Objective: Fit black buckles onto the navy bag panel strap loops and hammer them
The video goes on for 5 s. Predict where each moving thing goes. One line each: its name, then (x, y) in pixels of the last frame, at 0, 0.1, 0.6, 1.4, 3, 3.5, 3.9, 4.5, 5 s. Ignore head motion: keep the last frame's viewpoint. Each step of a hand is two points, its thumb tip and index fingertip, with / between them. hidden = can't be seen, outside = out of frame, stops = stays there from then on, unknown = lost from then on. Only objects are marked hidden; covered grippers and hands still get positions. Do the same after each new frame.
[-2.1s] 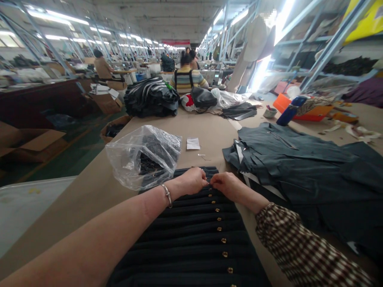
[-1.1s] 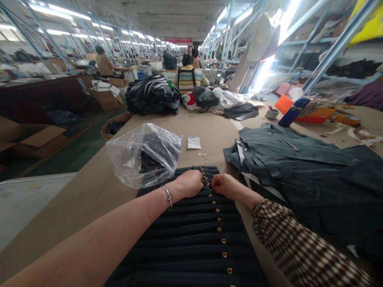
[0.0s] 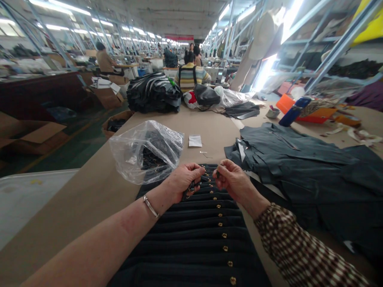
handful of black buckle tabs: (194, 186) (194, 190) hidden hidden (194, 206) (197, 203) (197, 204) hidden hidden
left hand: (207, 169)/(202, 173) (208, 175)/(204, 177) (205, 186)/(205, 190) (206, 188)/(205, 192) (214, 185)/(211, 190) (217, 188)/(211, 192) (215, 193)/(212, 195) (208, 195)/(208, 199) (205, 195)/(204, 198)
right hand: (215, 167)/(216, 169) (211, 175)/(211, 175) (216, 188)/(211, 189) (218, 190)/(213, 193) (201, 197)/(199, 200) (214, 192)/(214, 191) (215, 194)/(217, 193) (220, 197)/(215, 198) (220, 195)/(217, 198)

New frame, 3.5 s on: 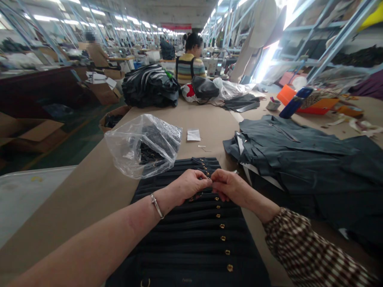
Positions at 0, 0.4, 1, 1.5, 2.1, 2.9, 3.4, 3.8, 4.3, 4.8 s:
left hand: (215, 181)/(209, 185) (213, 185)/(209, 188) (206, 188)/(206, 192) (203, 188)/(202, 191) (210, 180)/(203, 183) (215, 194)/(212, 198) (209, 196)/(208, 200) (207, 196)/(206, 200) (212, 179)/(209, 183) (215, 181)/(208, 186)
right hand: (212, 184)/(212, 183) (213, 186)/(215, 186) (219, 190)/(214, 191) (218, 188)/(216, 191) (203, 193)/(206, 197) (219, 192)/(216, 197) (223, 197)/(220, 200) (221, 194)/(222, 200) (196, 207)/(195, 199) (213, 189)/(211, 190)

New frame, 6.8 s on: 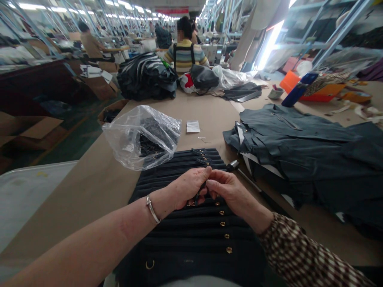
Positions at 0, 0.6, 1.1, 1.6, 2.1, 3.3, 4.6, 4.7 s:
handful of black buckle tabs: (197, 196) hidden hidden hidden (193, 209) hidden (197, 219) (196, 221)
left hand: (217, 167)/(217, 186) (215, 195)/(212, 198) (212, 200)/(211, 207) (208, 199)/(205, 205) (213, 175)/(213, 192) (217, 207)/(213, 214) (221, 191)/(213, 206) (222, 196)/(213, 208)
right hand: (204, 182)/(201, 182) (219, 197)/(219, 194) (225, 200)/(218, 203) (223, 200)/(221, 204) (199, 197)/(198, 197) (230, 210)/(226, 214) (212, 202)/(210, 207) (218, 200)/(216, 204)

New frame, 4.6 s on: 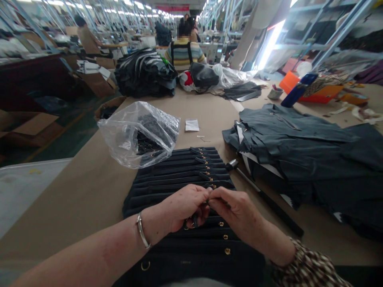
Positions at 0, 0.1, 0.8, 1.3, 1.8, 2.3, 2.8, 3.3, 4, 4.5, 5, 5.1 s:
handful of black buckle tabs: (195, 218) (194, 221) hidden hidden hidden (192, 226) hidden hidden hidden (195, 224) (200, 234) (200, 235)
left hand: (220, 190)/(212, 206) (221, 195)/(212, 208) (218, 221)/(214, 229) (214, 220)/(210, 228) (211, 212)/(206, 220) (222, 194)/(214, 203) (224, 230)/(218, 236) (222, 236)/(215, 244) (220, 231)/(212, 240) (213, 179)/(220, 206) (214, 178)/(223, 211) (216, 179)/(223, 211)
right hand: (210, 201)/(209, 206) (217, 199)/(215, 204) (224, 223)/(227, 225) (227, 221)/(223, 226) (225, 219)/(223, 224) (199, 225)/(194, 222) (229, 227)/(229, 232) (234, 235)/(230, 242) (235, 233)/(232, 234) (210, 231)/(203, 224) (207, 214)/(202, 216) (206, 214)/(202, 216)

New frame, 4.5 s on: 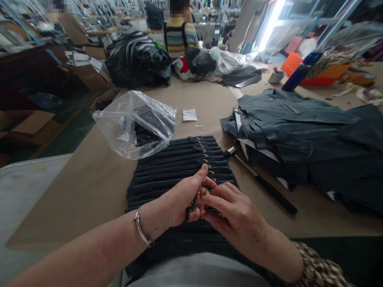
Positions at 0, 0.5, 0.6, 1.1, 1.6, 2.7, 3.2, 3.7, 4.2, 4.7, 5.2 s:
mallet with yellow tip and black grip: (259, 179) (259, 179) (259, 179) (259, 179) (259, 179) (259, 179) (258, 174) (258, 169) (257, 166) (229, 153) (225, 157)
handful of black buckle tabs: (193, 206) (198, 214) (198, 214) (192, 221) (165, 181) (134, 135) hidden hidden hidden hidden hidden
black buckle tab with metal hook: hidden hidden hidden (220, 195) (225, 229) hidden hidden hidden hidden hidden hidden
left hand: (209, 164)/(217, 189) (210, 163)/(219, 193) (212, 164)/(220, 193) (220, 188)/(217, 200) (222, 230)/(216, 240) (137, 117)/(139, 125) unknown
right hand: (207, 211)/(200, 204) (204, 196)/(199, 198) (204, 196)/(199, 198) (223, 196)/(228, 202) (234, 229)/(228, 234) unknown

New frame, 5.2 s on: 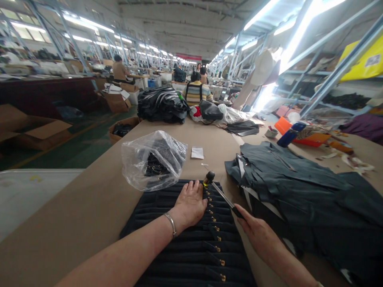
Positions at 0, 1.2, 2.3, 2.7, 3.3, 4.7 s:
mallet with yellow tip and black grip: (230, 203) (240, 220) (254, 227) (247, 242) (244, 239) outside
left hand: (207, 199)/(202, 185) (206, 199)/(201, 185) (204, 193)/(200, 180) (219, 220)/(213, 199) (213, 230)/(206, 206) (210, 229)/(207, 207)
right hand: (241, 217)/(234, 205) (250, 238)/(243, 222) (264, 248)/(256, 229) (261, 269)/(252, 245) (258, 261)/(249, 240) outside

